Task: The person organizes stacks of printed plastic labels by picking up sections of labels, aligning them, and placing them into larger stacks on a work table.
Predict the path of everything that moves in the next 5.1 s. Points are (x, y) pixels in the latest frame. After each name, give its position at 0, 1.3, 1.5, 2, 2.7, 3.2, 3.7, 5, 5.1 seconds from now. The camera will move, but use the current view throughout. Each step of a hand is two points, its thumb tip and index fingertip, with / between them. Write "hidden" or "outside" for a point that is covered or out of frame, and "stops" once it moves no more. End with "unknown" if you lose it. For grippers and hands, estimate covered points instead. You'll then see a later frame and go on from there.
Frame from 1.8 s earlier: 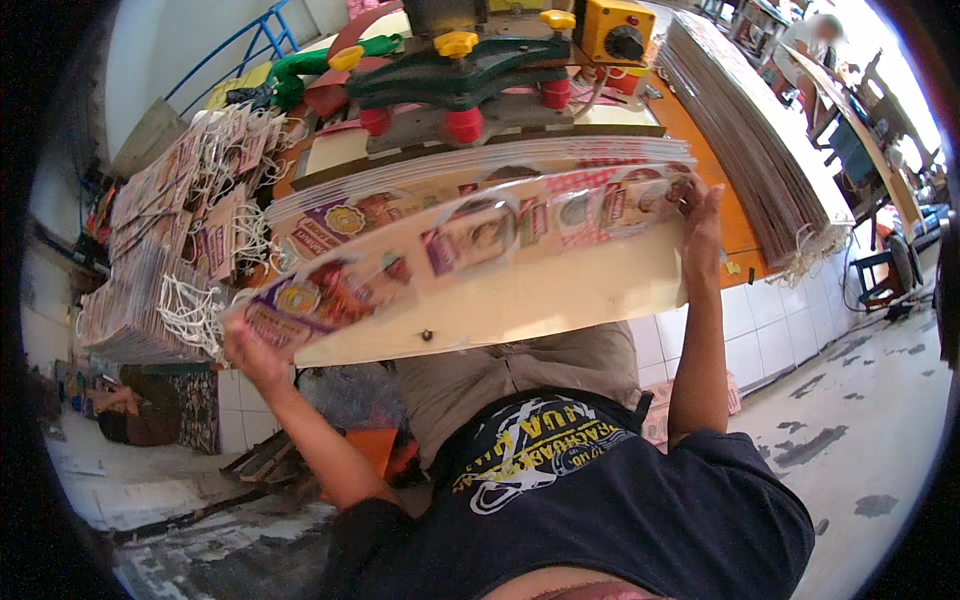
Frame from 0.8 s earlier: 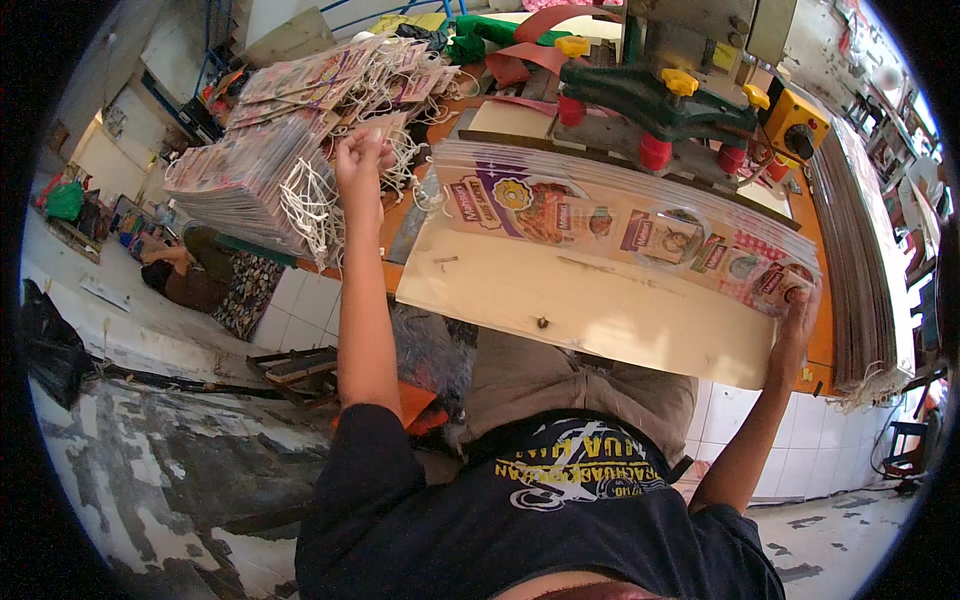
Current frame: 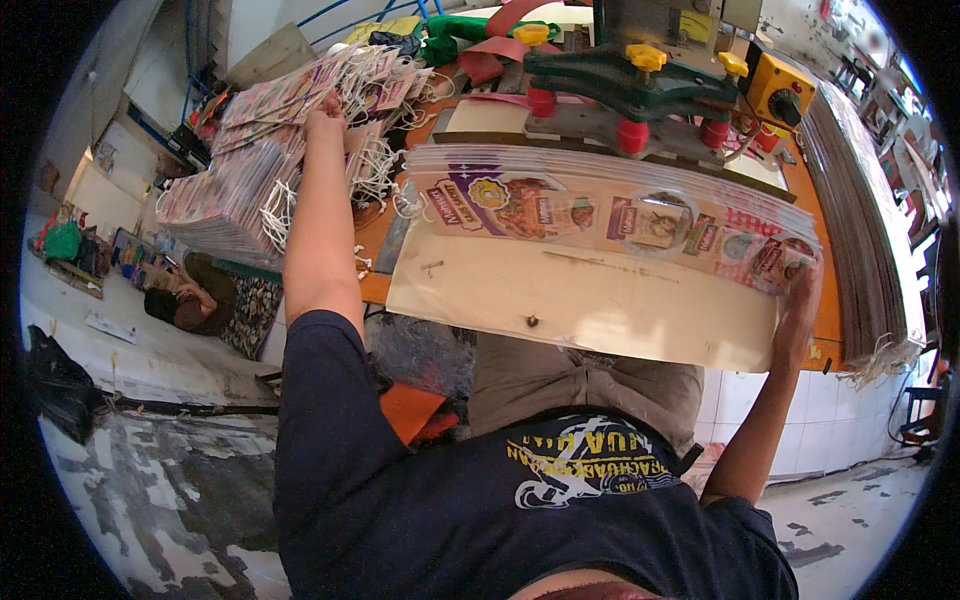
small bunch of printed label strips: (293, 99) (304, 107) (308, 98) (312, 64) (233, 92) (241, 86) (369, 47) (667, 109) (665, 108)
left hand: (310, 105)/(327, 97) (356, 110)/(360, 108) (358, 114)/(365, 109) (382, 138)/(374, 110) (389, 241)/(355, 204) (434, 282)/(386, 237) (481, 307)/(458, 258) (513, 321)/(511, 308) (509, 319)/(507, 305)

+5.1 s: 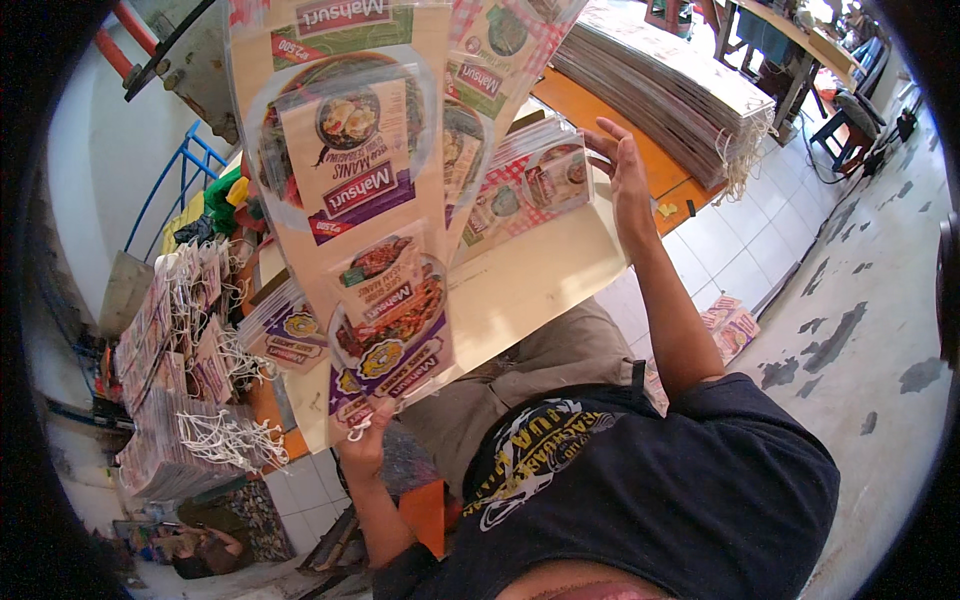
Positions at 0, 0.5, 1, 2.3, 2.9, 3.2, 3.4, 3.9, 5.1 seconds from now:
small bunch of printed label strips: (365, 157) (419, 179) (452, 205) (407, 283) (403, 293) (400, 295) (395, 298) (413, 288) (410, 284)
thick stack of printed label strips: (507, 162) (507, 162) (507, 162) (507, 162) (507, 162) (507, 162) (507, 162) (507, 162) (405, 261)
left hand: (384, 406)/(376, 397) (324, 405)/(311, 393) (299, 406)/(281, 389) (276, 375)/(267, 354) (244, 377)/(240, 354) (249, 392)/(239, 367) (252, 414)/(252, 390) (286, 413)/(291, 404) (281, 353)/(267, 341)
right hand: (633, 138)/(601, 122) (671, 136)/(633, 122) (692, 154)/(649, 133) (622, 143)/(584, 130) (615, 146)/(585, 131) (621, 151)/(596, 130) (628, 154)/(602, 131) (626, 161)/(600, 136) (568, 163)/(568, 151)

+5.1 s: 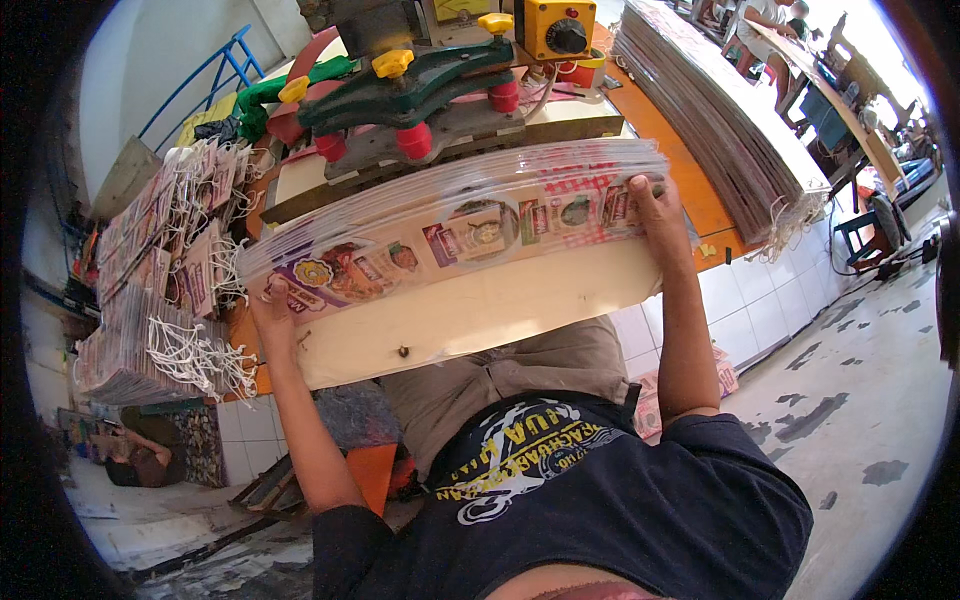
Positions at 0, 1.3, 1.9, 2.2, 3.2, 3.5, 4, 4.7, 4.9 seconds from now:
thick stack of printed label strips: (441, 219) (455, 236) (456, 242) (462, 238) (471, 244) stops
left hand: (279, 279)/(264, 262) (247, 334)/(258, 303) (228, 313)/(240, 296) (226, 314)/(245, 297) (220, 339)/(243, 302) (219, 339)/(244, 303) (222, 322)/(247, 297) stops
right hand: (636, 176)/(633, 164) (647, 209)/(644, 176) (654, 215)/(649, 175) (677, 215)/(645, 173) (679, 221)/(648, 179) (680, 222)/(649, 177) (679, 212)/(653, 168) (701, 221)/(697, 220) (698, 224)/(689, 220)

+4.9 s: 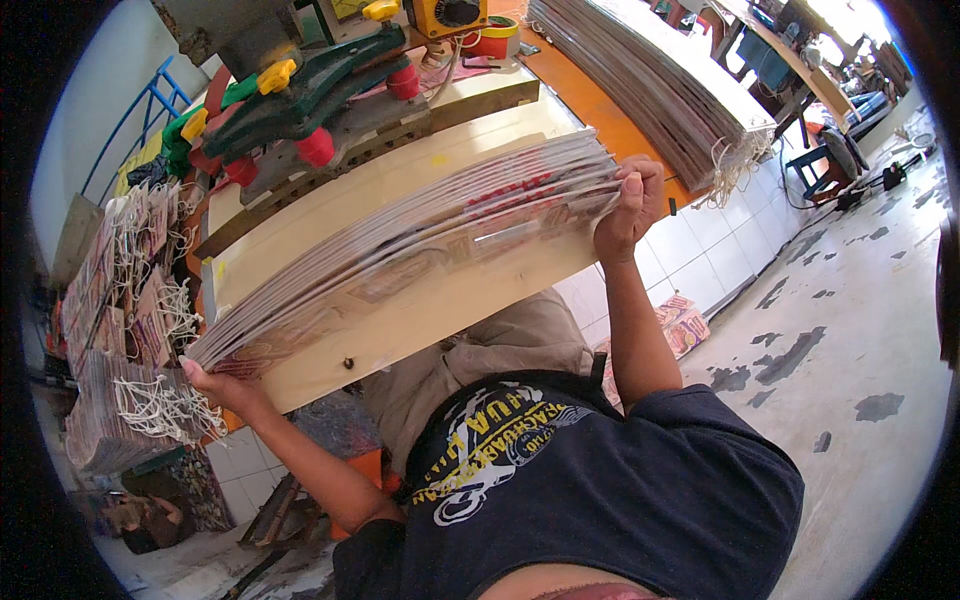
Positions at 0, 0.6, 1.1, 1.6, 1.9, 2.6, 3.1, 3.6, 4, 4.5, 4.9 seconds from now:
thick stack of printed label strips: (393, 235) (384, 238) (389, 241) (382, 254) (389, 244) (395, 238) (393, 234) (393, 235) (391, 232) (390, 233) (384, 227)
left hand: (182, 362)/(198, 333) (181, 366)/(195, 335) (184, 388)/(197, 335) (187, 392)/(200, 347) (183, 384)/(201, 340) (182, 377)/(199, 341) stops
right hand: (632, 178)/(623, 176) (629, 157)/(601, 139) (660, 167)/(580, 104) (640, 155)/(565, 137) (636, 154)/(569, 132) (630, 192)/(627, 148) (609, 187)/(633, 170) (614, 190)/(635, 178) (611, 187)/(631, 182) (622, 167)/(620, 162) (608, 149)/(600, 158)

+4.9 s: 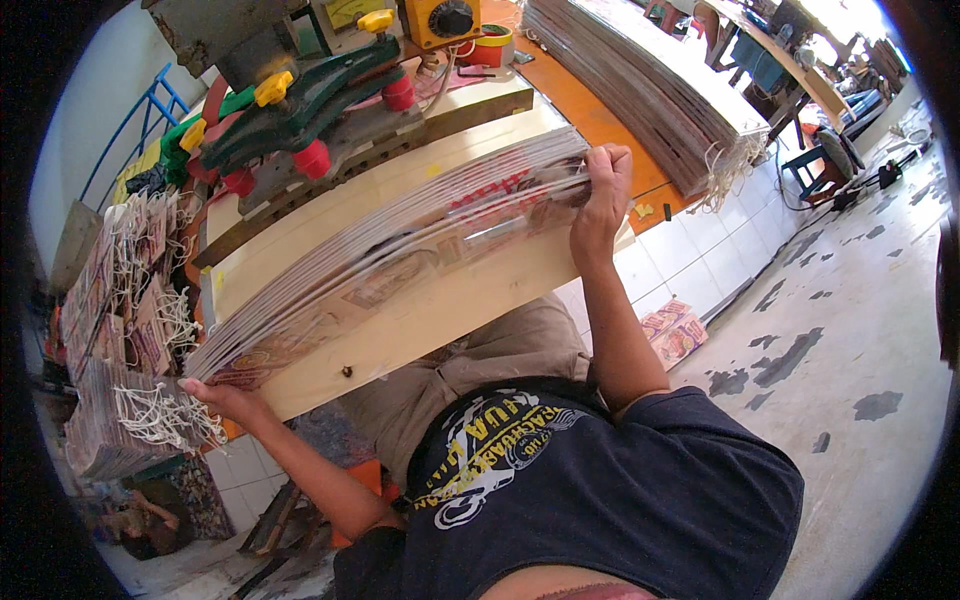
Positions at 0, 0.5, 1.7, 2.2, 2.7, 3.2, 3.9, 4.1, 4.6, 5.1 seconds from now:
right hand: (602, 156)/(594, 166) (615, 185)/(602, 181) stops

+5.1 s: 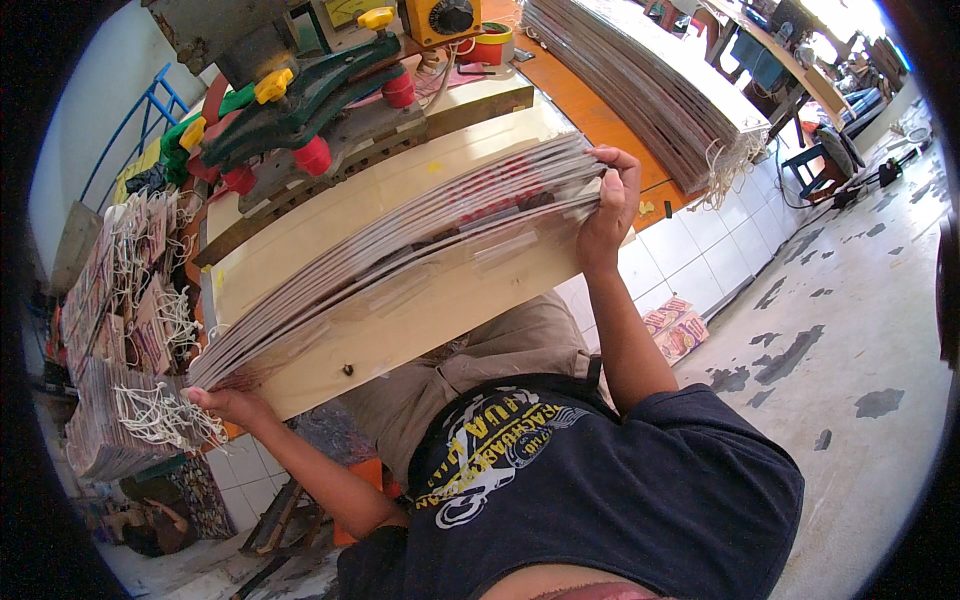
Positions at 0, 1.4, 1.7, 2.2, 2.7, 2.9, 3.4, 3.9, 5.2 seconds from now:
thick stack of printed label strips: (387, 247) (387, 248) (389, 244) (367, 256) (355, 254) stops
left hand: (183, 397)/(199, 350) (184, 398)/(197, 355) (184, 395)/(198, 352) (184, 371)/(198, 347) stops
right hand: (612, 178)/(602, 156) (611, 176)/(594, 150) (607, 167)/(589, 136) (596, 142)/(597, 115) (455, 252)/(426, 219) (461, 259)/(431, 227) (446, 262)/(419, 214) (443, 258)/(416, 198) (436, 246)/(415, 206)

